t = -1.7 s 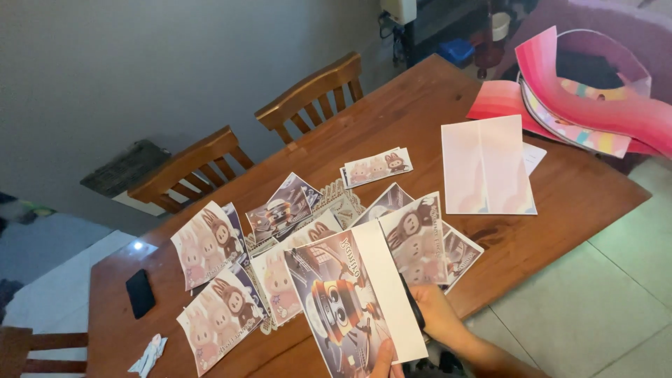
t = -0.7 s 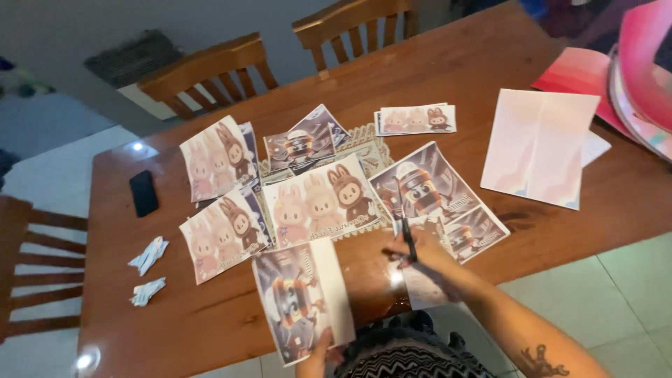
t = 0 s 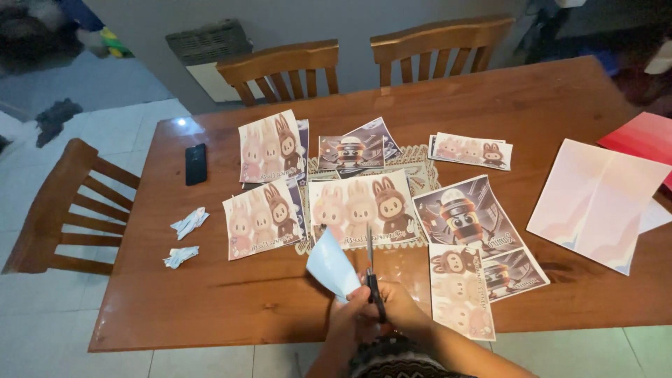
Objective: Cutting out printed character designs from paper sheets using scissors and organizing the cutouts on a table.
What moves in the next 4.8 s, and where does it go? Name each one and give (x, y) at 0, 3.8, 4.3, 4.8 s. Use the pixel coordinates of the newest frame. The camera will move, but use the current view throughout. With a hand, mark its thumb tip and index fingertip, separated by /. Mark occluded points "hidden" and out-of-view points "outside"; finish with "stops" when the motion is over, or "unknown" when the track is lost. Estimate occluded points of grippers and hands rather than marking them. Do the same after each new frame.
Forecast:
medium three-bunny print: (460, 291) (358, 155) stops
right hand: (356, 307)/(353, 302) (391, 152)/(394, 156) (393, 202)/(393, 200) (507, 273)/(527, 268)

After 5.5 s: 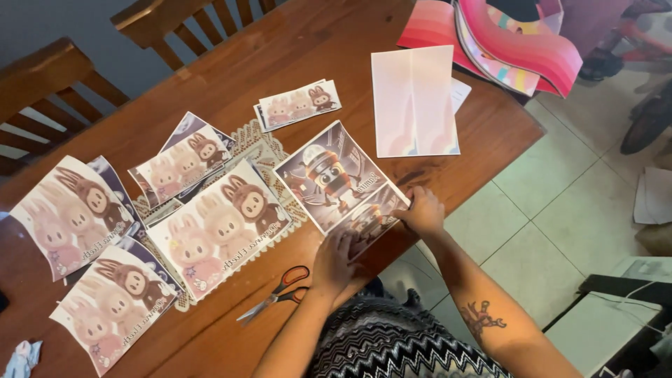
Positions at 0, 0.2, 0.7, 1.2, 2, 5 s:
scissors with black and orange handles: (275, 296) (275, 296) (275, 296) (275, 296) (278, 293) (300, 305)
large ninja cup print: (330, 176) (332, 176) (337, 177) (339, 191) (108, 324) outside
small ninja cup print: (372, 218) (377, 219) (388, 219) (427, 212) (183, 227) (122, 252)
left hand: (358, 264)/(351, 233) (354, 268)/(349, 241) (360, 246)/(360, 247) (337, 246)/(349, 245) (195, 319)/(227, 317) (172, 375)/(173, 356)
right hand: (393, 214)/(408, 198) (392, 213)/(408, 198) (393, 215)/(393, 233) (413, 228)/(406, 234) (298, 293)/(289, 278) (317, 352)/(330, 327)

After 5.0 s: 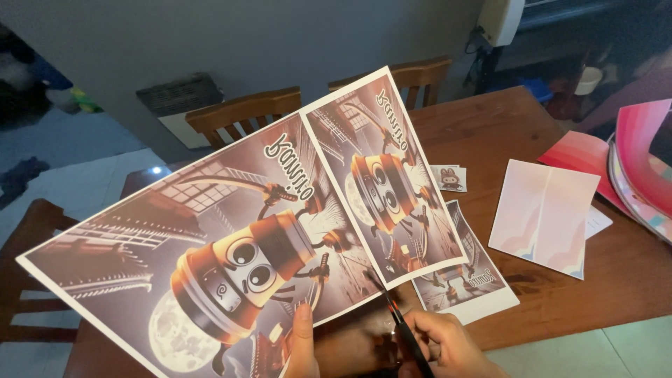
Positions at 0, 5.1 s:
scissors with black and orange handles: (397, 317) (445, 318)
right hand: (395, 368)/(413, 353) (405, 320)/(397, 302)

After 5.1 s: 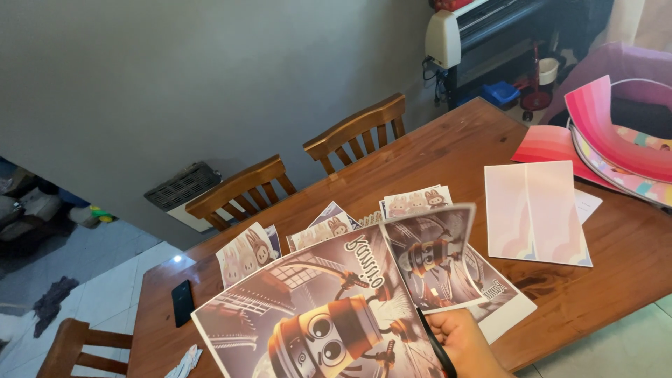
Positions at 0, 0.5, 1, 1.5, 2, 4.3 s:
scissors with black and orange handles: (433, 338) (442, 330) (453, 342) (465, 315) (445, 237) (404, 351)
large ninja cup print: hidden hidden (395, 327) (392, 319) (406, 337) (259, 316)
right hand: (402, 348)/(392, 331) (408, 334)/(403, 316) (433, 333)/(435, 343) (454, 322)/(454, 340) (437, 268)/(439, 268) outside

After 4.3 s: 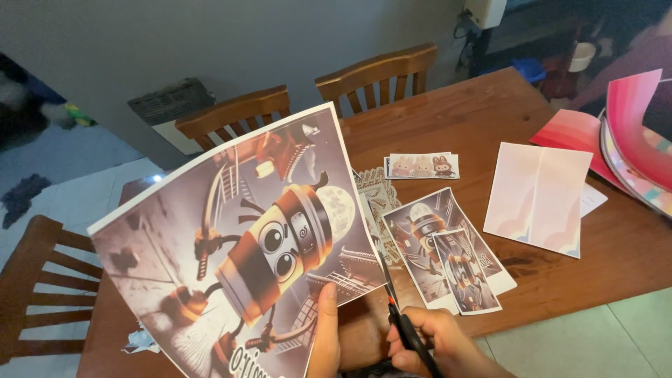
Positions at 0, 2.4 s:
scissors with black and orange handles: (397, 315) (422, 317)
right hand: (393, 362)/(392, 342) (395, 327)/(400, 319)

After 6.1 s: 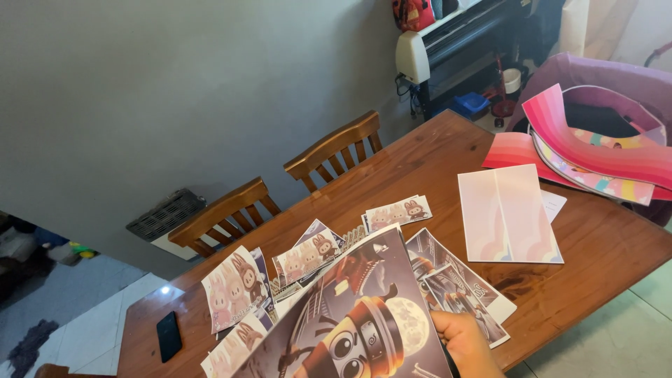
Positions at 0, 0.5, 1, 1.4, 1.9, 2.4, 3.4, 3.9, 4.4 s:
scissors with black and orange handles: (449, 359) (429, 348) (407, 354) (380, 333) (400, 351) (431, 362) (503, 286) (513, 308) hidden
large ninja cup print: hidden hidden outside outside (246, 367) (242, 371) stops
small ninja cup print: (467, 301) (467, 301) (467, 301) (467, 301) (467, 301) (467, 301) (467, 301) (445, 253) (402, 221)
large ninja cup print with white margin: (433, 262) (433, 262) (433, 262) (433, 262) (433, 262) (433, 262) (433, 262) (431, 301) (443, 299)
right hand: (403, 348)/(394, 335) (413, 353)/(405, 352) outside (373, 352)/(383, 349) (417, 366)/(408, 342) (437, 362)/(436, 349) (506, 303)/(520, 304) (491, 268)/(490, 274) (429, 206)/(429, 206)

